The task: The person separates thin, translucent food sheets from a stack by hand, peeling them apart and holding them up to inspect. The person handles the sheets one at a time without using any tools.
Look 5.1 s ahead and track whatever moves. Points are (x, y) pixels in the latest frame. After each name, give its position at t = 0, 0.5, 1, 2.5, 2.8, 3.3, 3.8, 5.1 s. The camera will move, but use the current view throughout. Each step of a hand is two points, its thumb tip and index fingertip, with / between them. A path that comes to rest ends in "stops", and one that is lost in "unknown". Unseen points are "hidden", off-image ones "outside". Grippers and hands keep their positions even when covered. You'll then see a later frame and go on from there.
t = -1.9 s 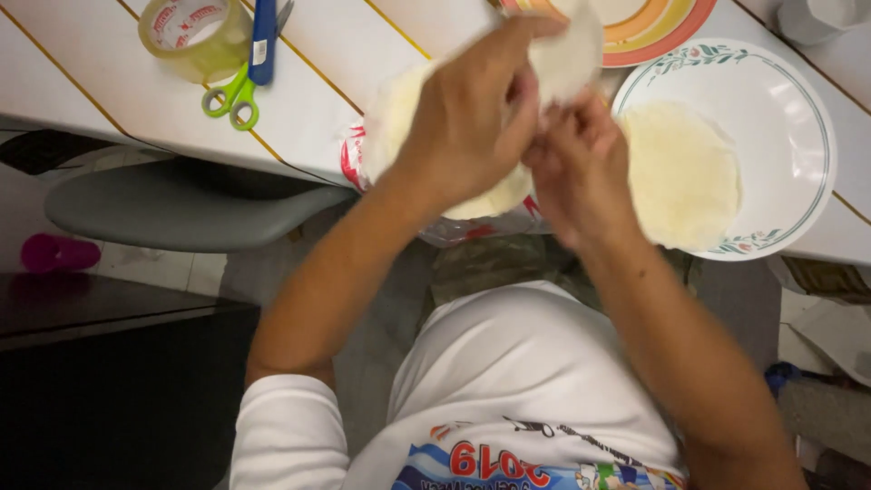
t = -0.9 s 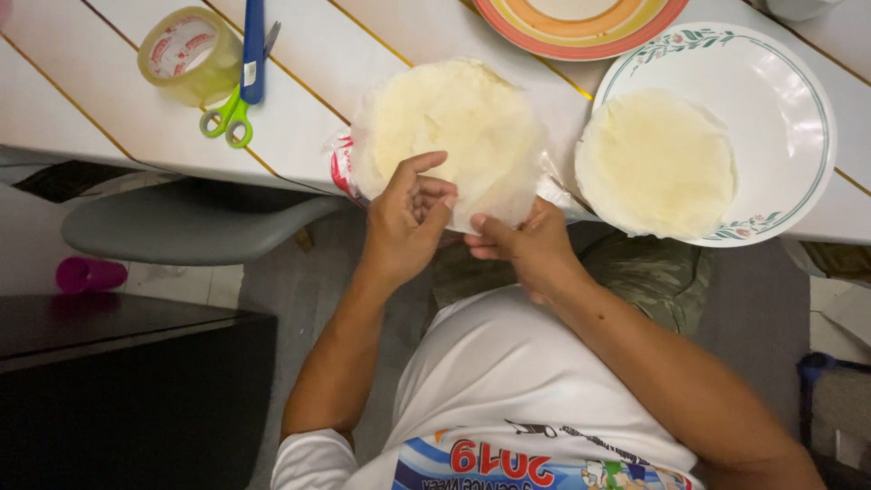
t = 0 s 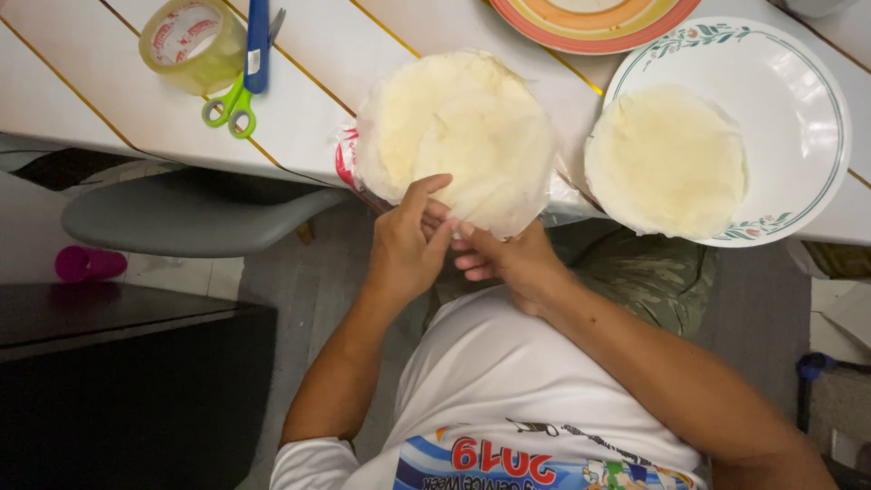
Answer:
thin translucent round wrapper sheets: (483, 174) (481, 176) (485, 183) (498, 184) (500, 185) (499, 193) (504, 198) (492, 189)
left hand: (451, 223)/(447, 177) (442, 220)/(437, 181) (449, 233)/(445, 196) (471, 219)/(461, 220) (466, 217)/(458, 221) (468, 226)/(459, 233) (486, 223)/(458, 236) (467, 221)/(450, 241)
right hand: (458, 227)/(465, 230) (460, 227)/(470, 228) (456, 244)/(469, 236) (484, 223)/(490, 230) (489, 223)/(493, 232) (491, 221)/(499, 228) (490, 223)/(502, 232) (501, 225)/(513, 226)

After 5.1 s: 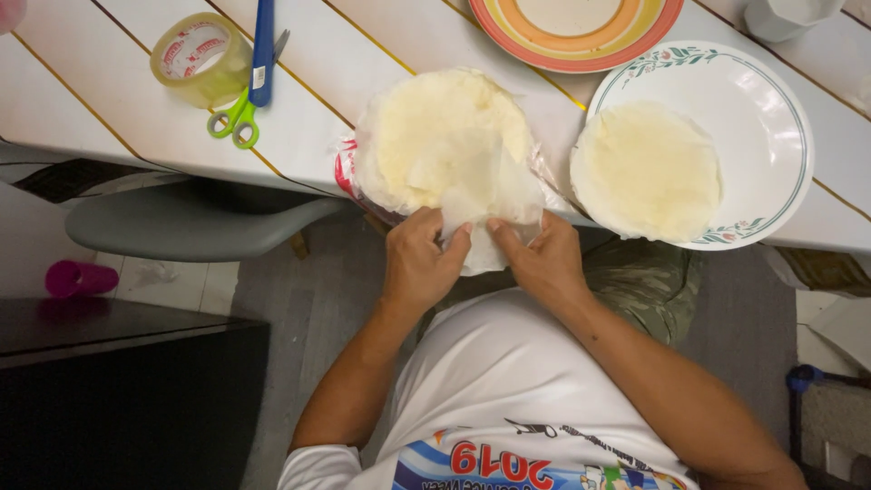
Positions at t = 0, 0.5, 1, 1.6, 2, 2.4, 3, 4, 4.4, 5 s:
left hand: (461, 224)/(445, 244) (475, 228)/(453, 236) (476, 230)/(459, 238) (478, 231)/(455, 236) (478, 232)/(456, 240) (471, 234)/(450, 251) (462, 234)/(442, 248) (463, 220)/(486, 207) (453, 220)/(472, 203) (476, 231)/(478, 221)

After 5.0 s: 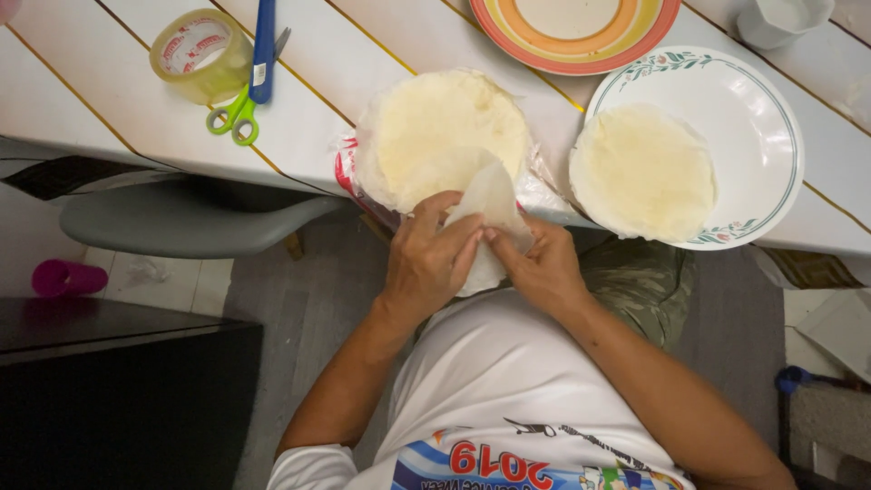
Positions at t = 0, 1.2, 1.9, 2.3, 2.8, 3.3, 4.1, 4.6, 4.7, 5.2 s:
thin translucent round wrapper sheets: (482, 207) (474, 213) (467, 218) (467, 219) (465, 225) (465, 229) (470, 240) (468, 240) (474, 243) (476, 245)
left hand: (478, 229)/(480, 219) (474, 228)/(471, 225) (464, 228)/(468, 222) (461, 226)/(465, 220) (464, 222)/(420, 176) (461, 230)/(446, 215) (452, 234)/(439, 224) (464, 221)/(456, 219) (470, 224)/(466, 225) (457, 220)/(455, 229)
right hand: (487, 237)/(490, 238) (489, 240)/(493, 243) (478, 238)/(487, 236) (484, 230)/(486, 232) (478, 238)/(479, 230) (473, 239)/(482, 223) (490, 221)/(491, 224) (471, 246)/(479, 234) (482, 230)/(484, 229) (497, 219)/(497, 226)

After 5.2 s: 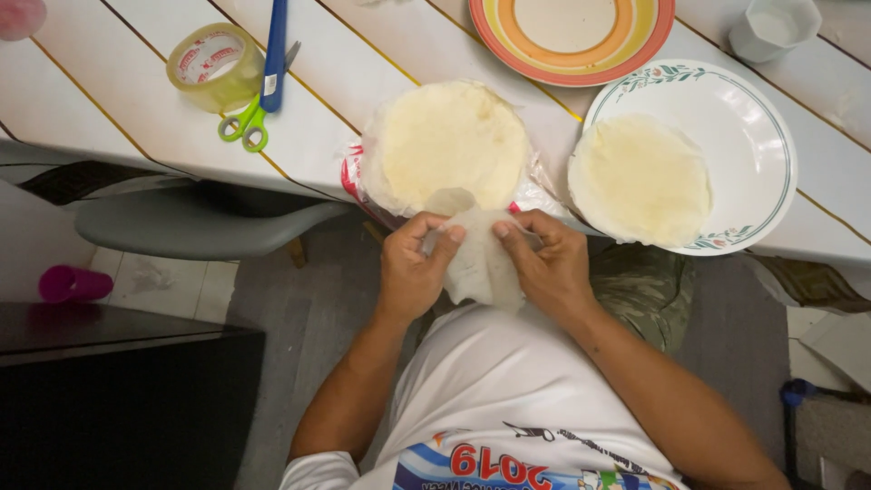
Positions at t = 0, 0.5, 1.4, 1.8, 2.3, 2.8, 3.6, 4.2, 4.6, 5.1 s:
left hand: (458, 223)/(456, 232) (454, 223)/(454, 235) (433, 226)/(437, 235) (443, 226)/(441, 228) (467, 214)/(462, 222) (460, 225)/(457, 241) (447, 225)/(447, 239) (475, 225)/(466, 236) (459, 230)/(457, 241) (452, 231)/(453, 240)
right hand: (497, 222)/(497, 229) (508, 213)/(507, 225) (517, 206)/(517, 220) (504, 216)/(506, 222) (490, 244)/(499, 227) (503, 220)/(504, 223) (519, 211)/(518, 220) (488, 245)/(498, 226) (500, 234)/(503, 239) (506, 224)/(506, 232)

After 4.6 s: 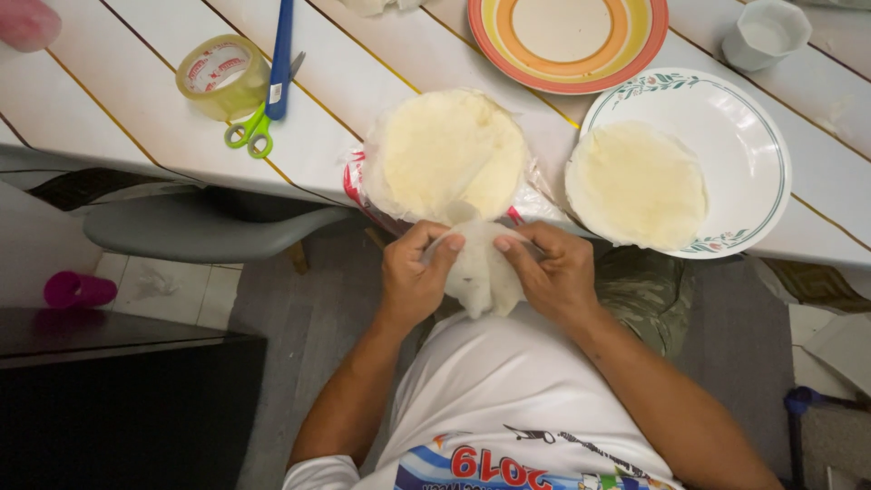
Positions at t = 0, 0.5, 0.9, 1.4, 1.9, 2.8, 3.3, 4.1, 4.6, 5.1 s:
thin translucent round wrapper sheets: (479, 259) (479, 259) (480, 256) (478, 252) (490, 241) (473, 247) (469, 249) (473, 234) (469, 240) (466, 238)
left hand: (458, 234)/(456, 245) (451, 234)/(452, 244) (443, 235)/(445, 242) (461, 246)/(450, 240) (471, 244)/(463, 245) (438, 220)/(433, 233) (428, 220)/(423, 226) (437, 228)/(426, 226) (436, 211)/(427, 220) (426, 207)/(421, 213)
right hand: (498, 237)/(502, 242) (504, 228)/(504, 235) (507, 225)/(510, 233) (506, 229)/(506, 238) (518, 220)/(520, 227) (511, 232)/(517, 243) (509, 235)/(515, 244) (497, 236)/(502, 218) (477, 266)/(482, 248) (479, 273)/(487, 251)

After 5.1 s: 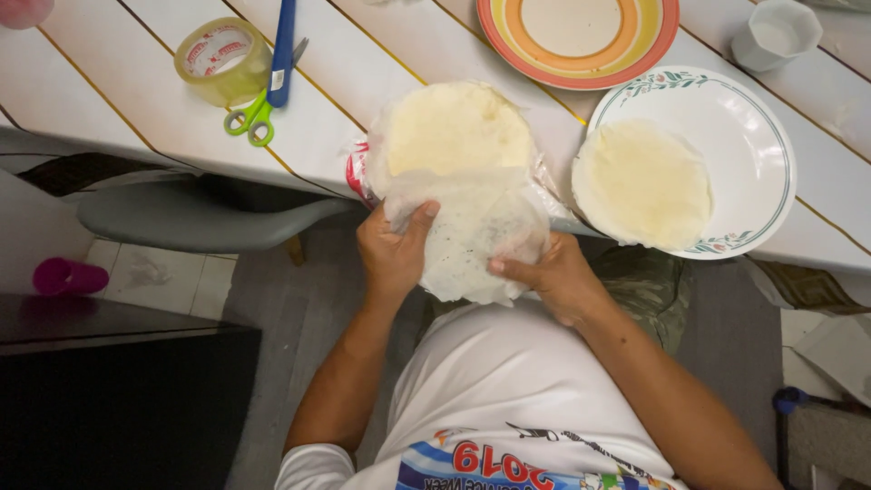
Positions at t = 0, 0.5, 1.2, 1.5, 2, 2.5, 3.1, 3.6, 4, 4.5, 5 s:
thin translucent round wrapper sheets: (471, 233) (482, 218) (490, 220) (491, 220) (499, 225) (494, 220) (492, 219) (491, 220) (498, 227) (503, 228) (495, 221)
left hand: (432, 200)/(426, 207) (439, 194)/(433, 199) (448, 189)/(442, 193) (443, 190)/(439, 197) (492, 226)/(454, 208) (470, 220)/(439, 204) (461, 216)/(433, 196) (457, 215)/(434, 198) (476, 224)/(445, 201) (480, 237)/(438, 197) (465, 227)/(432, 182)
right hand: (483, 269)/(491, 247) (521, 242)/(515, 206) (498, 260)/(514, 229) (500, 260)/(514, 227) (485, 270)/(499, 232) (491, 272)/(505, 239) (489, 268)/(505, 241) (487, 263)/(501, 227) (469, 283)/(489, 231) (488, 268)/(504, 226) (490, 264)/(508, 227)

